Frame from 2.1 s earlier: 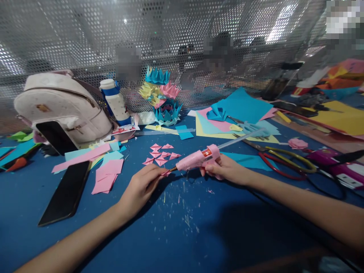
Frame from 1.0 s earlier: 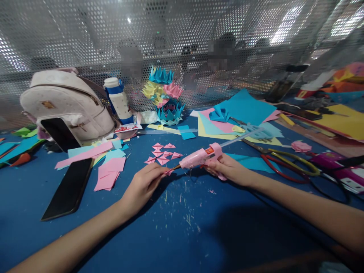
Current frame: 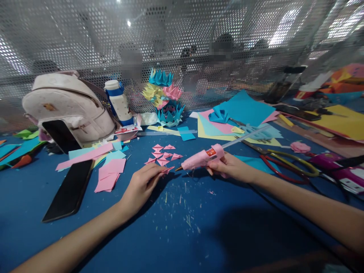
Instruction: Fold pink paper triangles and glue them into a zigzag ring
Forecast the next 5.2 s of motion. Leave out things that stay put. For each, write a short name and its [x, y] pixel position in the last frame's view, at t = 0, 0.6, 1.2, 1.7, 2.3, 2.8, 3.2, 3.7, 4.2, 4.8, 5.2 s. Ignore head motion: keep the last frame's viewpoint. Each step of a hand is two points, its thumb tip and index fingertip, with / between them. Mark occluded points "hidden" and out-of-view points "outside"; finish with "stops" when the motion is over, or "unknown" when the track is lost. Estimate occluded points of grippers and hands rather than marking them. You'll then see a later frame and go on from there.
pink hot glue gun: [206, 156] [216, 132] [219, 142] stops
chain of glued pink paper triangles: [167, 171] [167, 170] [169, 171] [176, 186] [179, 193] [178, 191] [176, 186] [176, 184] [173, 181] [173, 179] [170, 178]
folded pink paper triangle: [176, 157] [176, 157] [176, 157] [176, 157] [174, 157] [180, 173] [177, 175] [178, 177] [179, 177] [181, 170] [181, 171]
left hand: [163, 173]/[169, 172] [165, 174]/[168, 173] [167, 176]/[170, 174] [171, 188]/[177, 184] [172, 194]/[179, 190] [173, 193]/[179, 189] [172, 189]/[179, 186] [170, 186]/[177, 184] [169, 183]/[176, 182] [167, 180]/[177, 178] [168, 179]/[173, 179]
right hand: [207, 163]/[211, 173] [212, 141]/[211, 147] [222, 148]/[225, 152] [193, 163]/[192, 161] [176, 158]/[173, 155] [180, 176]/[177, 173] [181, 180]/[182, 178] [179, 179]/[179, 173] [182, 174]/[181, 175] [183, 168]/[182, 169] [183, 168]/[184, 170]

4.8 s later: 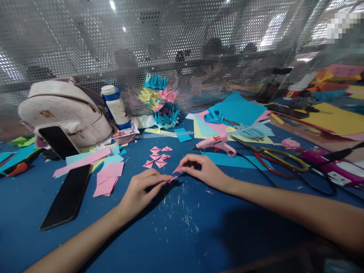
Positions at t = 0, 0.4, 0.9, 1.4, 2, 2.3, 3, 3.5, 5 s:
chain of glued pink paper triangles: [170, 180] [168, 179] [168, 180] [169, 179] [169, 182] [168, 183] [171, 184] [171, 185] [176, 186]
folded pink paper triangle: [178, 171] [178, 172] [178, 174] [178, 178] [177, 181] [177, 183] [180, 185] [179, 187] [181, 188]
left hand: [165, 181]/[174, 179] [165, 180]/[170, 180] [166, 181]/[171, 181] [167, 179]/[169, 185] [169, 181]/[170, 175] [171, 187]/[170, 181] [174, 187]/[171, 179] [174, 187]/[172, 182] [176, 203]/[177, 188]
right hand: [180, 168]/[179, 170] [180, 169]/[181, 171] [180, 172]/[182, 174] [177, 177]/[181, 178] [180, 179]/[178, 179] [179, 179]/[178, 181] [180, 180]/[180, 182] [178, 183]/[180, 184] [181, 184]/[179, 183]

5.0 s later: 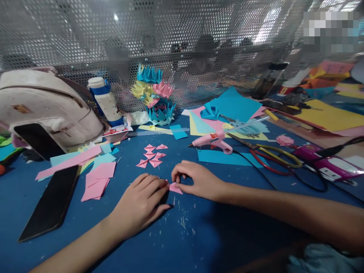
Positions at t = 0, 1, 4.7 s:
scissors with red and yellow handles: [264, 152] [264, 152] outside
left hand: [171, 205]/[172, 188] [174, 213]/[174, 190] [171, 205]/[176, 194]
right hand: [177, 184]/[175, 184] [177, 192]/[182, 190] outside/[318, 153]

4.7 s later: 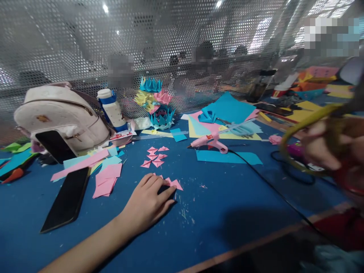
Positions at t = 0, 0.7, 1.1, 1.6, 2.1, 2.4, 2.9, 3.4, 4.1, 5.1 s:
chain of glued pink paper triangles: [171, 183] [167, 183] [161, 178] [160, 178] [161, 177] [160, 176] [157, 176] [155, 178] [162, 185] [167, 186]
scissors with red and yellow handles: [333, 136] [172, 158] [171, 163] [169, 163] [170, 164] [169, 167] [168, 165] [159, 168] [161, 167] hidden
left hand: [173, 198]/[177, 189] [173, 201]/[175, 189] [173, 201]/[174, 188] [172, 198]/[172, 186] [171, 196]/[172, 186] [168, 192]/[171, 188] [166, 193]/[165, 193] [154, 187]/[156, 191] [160, 191]/[163, 190] [166, 187]/[160, 183]
right hand: [327, 135]/[289, 146] [166, 169]/[174, 176] [163, 168]/[169, 176] [162, 169]/[166, 174] [162, 168]/[167, 174] [162, 172]/[168, 179] [160, 173]/[164, 176] [153, 176]/[159, 180] [154, 175]/[161, 180] unknown

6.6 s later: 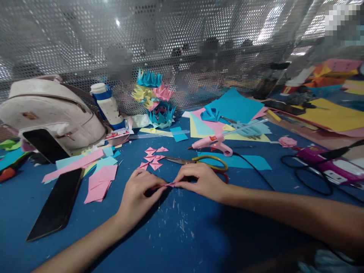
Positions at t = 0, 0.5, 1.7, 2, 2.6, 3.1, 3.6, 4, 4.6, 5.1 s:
pink hot glue gun: [211, 143] [211, 143] [211, 143] [211, 143] [211, 143] [211, 140] [195, 159] [197, 160] [193, 159] [193, 158]
chain of glued pink paper triangles: [169, 184] [170, 190] [167, 185] [169, 184] [168, 182] [160, 176] stops
folded pink paper triangle: [173, 184] [175, 190] [171, 185] [172, 184] [171, 182] [163, 175] stops
left hand: [167, 185]/[167, 188] [168, 186]/[168, 190] [167, 184]/[168, 187] [166, 184]/[168, 187] [164, 182]/[167, 185] [155, 176]/[158, 177] stops
right hand: [174, 185]/[175, 186] [175, 191]/[175, 188] [175, 186]/[171, 185] [176, 185]/[173, 184] [238, 153]/[238, 154] [212, 146]/[210, 145] [193, 173]/[195, 175] [195, 171]/[198, 176] [192, 170]/[203, 181] [192, 169]/[206, 182]

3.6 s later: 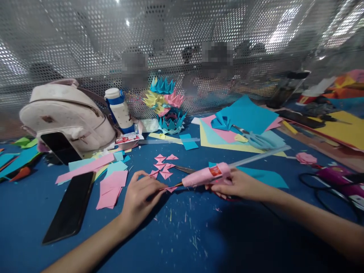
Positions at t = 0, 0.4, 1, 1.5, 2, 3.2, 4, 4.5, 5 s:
pink hot glue gun: [210, 174] [211, 175] [208, 174] [208, 174] [209, 173] [217, 154] [234, 152] [243, 151] [243, 151]
right hand: [209, 190]/[208, 190] [210, 188]/[211, 191] [207, 187]/[216, 198] [207, 185]/[220, 198] [209, 185]/[222, 200] [214, 164]/[215, 170] unknown

